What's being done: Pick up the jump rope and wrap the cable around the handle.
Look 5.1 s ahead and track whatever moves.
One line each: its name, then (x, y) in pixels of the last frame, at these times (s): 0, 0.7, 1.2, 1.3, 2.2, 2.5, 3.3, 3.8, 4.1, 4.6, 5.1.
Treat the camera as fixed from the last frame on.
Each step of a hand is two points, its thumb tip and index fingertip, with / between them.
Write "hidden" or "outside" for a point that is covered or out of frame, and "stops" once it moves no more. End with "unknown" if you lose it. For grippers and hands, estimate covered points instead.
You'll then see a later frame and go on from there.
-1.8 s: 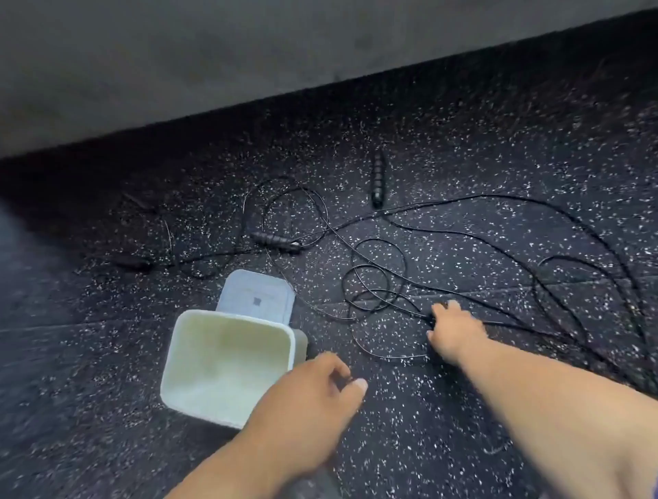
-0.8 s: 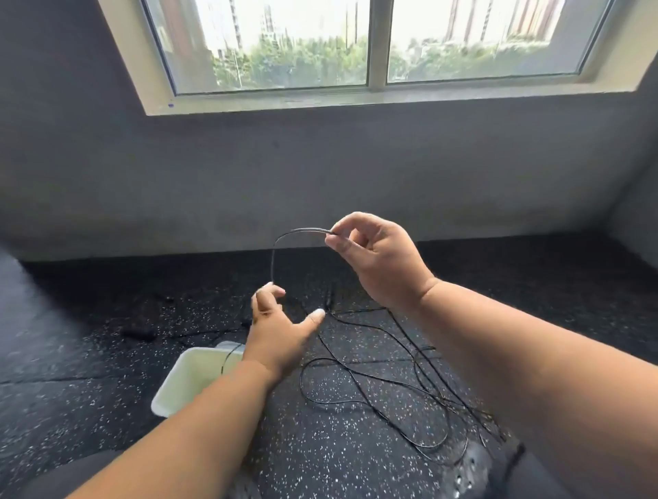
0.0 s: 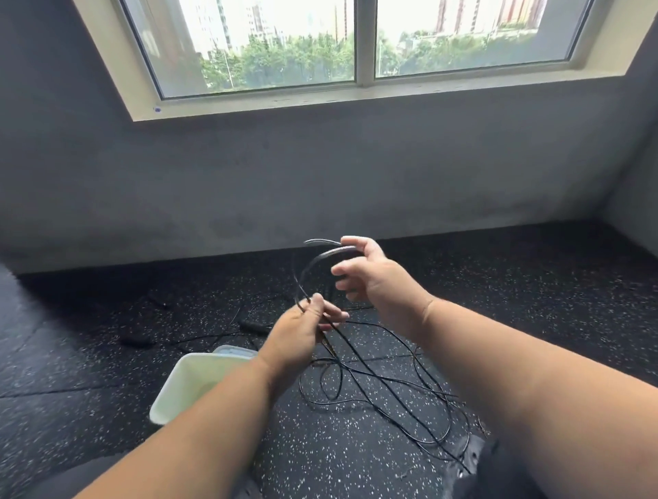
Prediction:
black jump rope with foam handles: (314, 298) (352, 318) (322, 306) (325, 303) (340, 351) (324, 322) (325, 355) (313, 353) (309, 326) (297, 363) (338, 364)
left hand: (320, 297)/(339, 319) (364, 335)/(372, 331) (315, 274)/(329, 290) (306, 262)/(319, 276) (360, 341)/(354, 351) (326, 276)/(330, 290) (342, 363)/(350, 355) (318, 322)/(317, 318) (304, 291)/(308, 280) (302, 325)/(311, 307) (349, 364)/(356, 345)
right hand: (337, 269)/(337, 246) (334, 239)/(343, 269) (337, 305)/(306, 294) (326, 340)/(300, 311) (366, 208)/(358, 240) (354, 280)/(330, 263) (360, 214)/(345, 246) (353, 242)/(335, 244) (325, 354)/(312, 344) (332, 278)/(322, 287) (349, 220)/(334, 223)

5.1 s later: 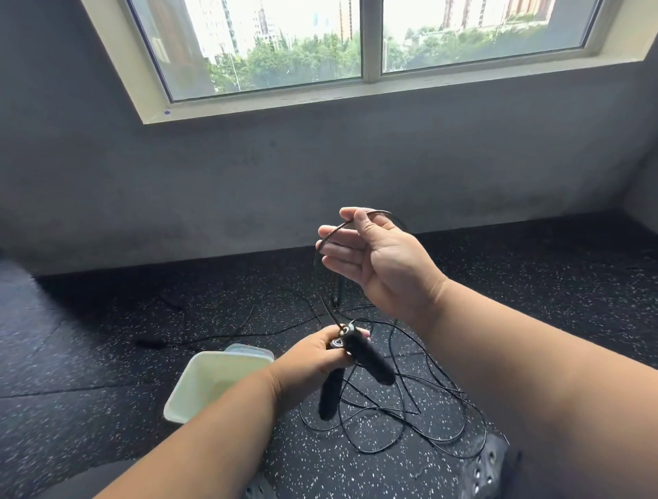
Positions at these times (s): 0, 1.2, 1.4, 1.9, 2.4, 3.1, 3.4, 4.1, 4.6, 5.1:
black jump rope with foam handles: (350, 360) (329, 330) (322, 330) (336, 312) (331, 327) (290, 270) (278, 268) (355, 360) (299, 300) (357, 372)
left hand: (361, 360)/(367, 341) (312, 301)/(322, 290) (318, 301)/(325, 293) (328, 334)/(319, 327) (316, 343)/(322, 310) (310, 299)/(306, 283) (304, 294)/(297, 276) (334, 374)/(334, 365) (315, 336)/(307, 306) (326, 375)/(334, 367)
right hand: (359, 213)/(343, 216) (310, 345)/(313, 321) (303, 367)/(311, 320) (354, 344)/(348, 304) (337, 349)/(332, 318) (354, 257)/(314, 281) (309, 307)/(283, 360) (331, 324)/(343, 324) (317, 332)/(320, 355) (326, 348)/(343, 359)

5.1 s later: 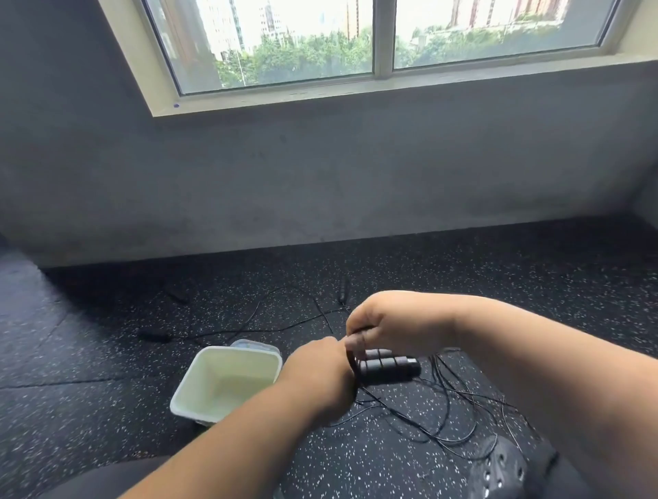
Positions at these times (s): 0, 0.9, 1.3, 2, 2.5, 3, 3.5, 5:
black jump rope with foam handles: (375, 368) (321, 323) (362, 358) (327, 334) (353, 357) (300, 310) (360, 384) (326, 324)
left hand: (342, 371)/(349, 363) (302, 344)/(316, 311) (343, 369)/(378, 334) (304, 352)/(319, 322) (343, 382)/(367, 348) (313, 342)/(314, 312) (331, 396)/(370, 365) (349, 358)/(340, 336)
right hand: (345, 343)/(362, 354) (355, 367)/(353, 367) (352, 326)/(372, 330) (348, 374)/(363, 371) (351, 328)/(364, 331) (342, 346)/(347, 353) (361, 365)/(371, 354) (348, 319)/(354, 337)

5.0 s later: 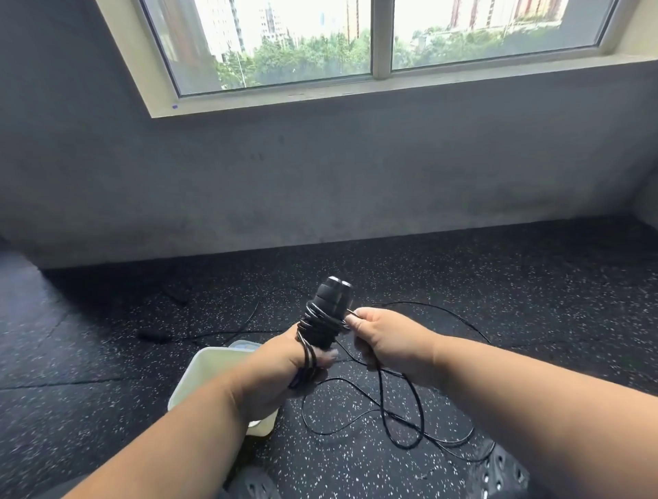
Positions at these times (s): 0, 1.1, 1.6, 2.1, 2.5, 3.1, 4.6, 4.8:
black jump rope with foam handles: (321, 324) (300, 312) (295, 310) (294, 305) (300, 307) (304, 307) (288, 313) (289, 308)
left hand: (343, 359)/(335, 337) (325, 337)/(331, 332) (325, 314)/(331, 319) (310, 294)/(327, 315) (331, 333)/(340, 334) (329, 337)/(340, 332) (315, 301)/(328, 307) (326, 310)/(334, 323)
right hand: (343, 320)/(349, 338) (345, 360)/(318, 332) (332, 366)/(304, 343) (324, 384)/(318, 383) (327, 390)/(320, 391) (298, 366)/(295, 324) (318, 311)/(335, 334) (305, 341)/(321, 358)

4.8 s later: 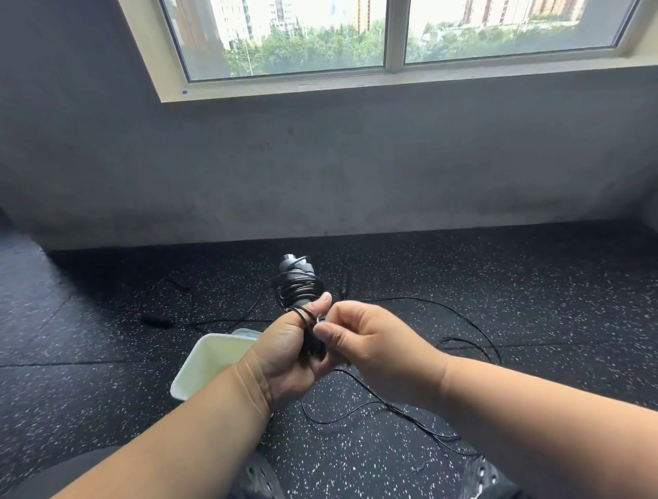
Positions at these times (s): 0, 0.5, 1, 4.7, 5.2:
black jump rope with foam handles: (301, 294) (302, 297) (290, 278) (333, 313) (370, 355)
left hand: (337, 299)/(344, 311) (335, 314)/(336, 315) (317, 301)/(326, 284) unknown
right hand: (316, 327)/(332, 344) (350, 324)/(373, 331) (381, 295)/(387, 319) (373, 342)/(370, 342) (422, 286)/(422, 282)

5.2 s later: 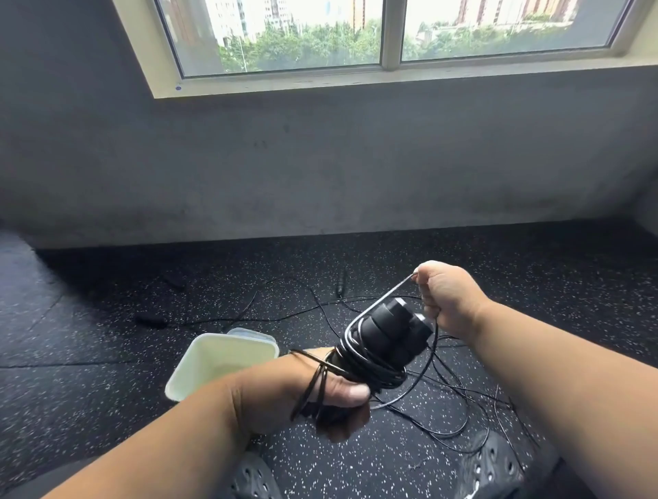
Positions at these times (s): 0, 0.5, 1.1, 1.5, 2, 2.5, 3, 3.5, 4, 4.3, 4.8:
black jump rope with foam handles: (368, 355) (349, 344) (354, 353) (357, 356) (371, 377) (371, 371) (343, 329) (314, 307) (302, 302) (292, 310) (298, 311)
right hand: (421, 285)/(420, 281) (430, 293)/(431, 297) (358, 351)/(322, 290) (368, 349)/(345, 353) (360, 351)/(358, 347) (371, 336)/(375, 335) (354, 309)/(356, 331) (324, 360)/(339, 375) (317, 358)/(322, 347) (312, 360)/(314, 348) (331, 348)/(332, 354)

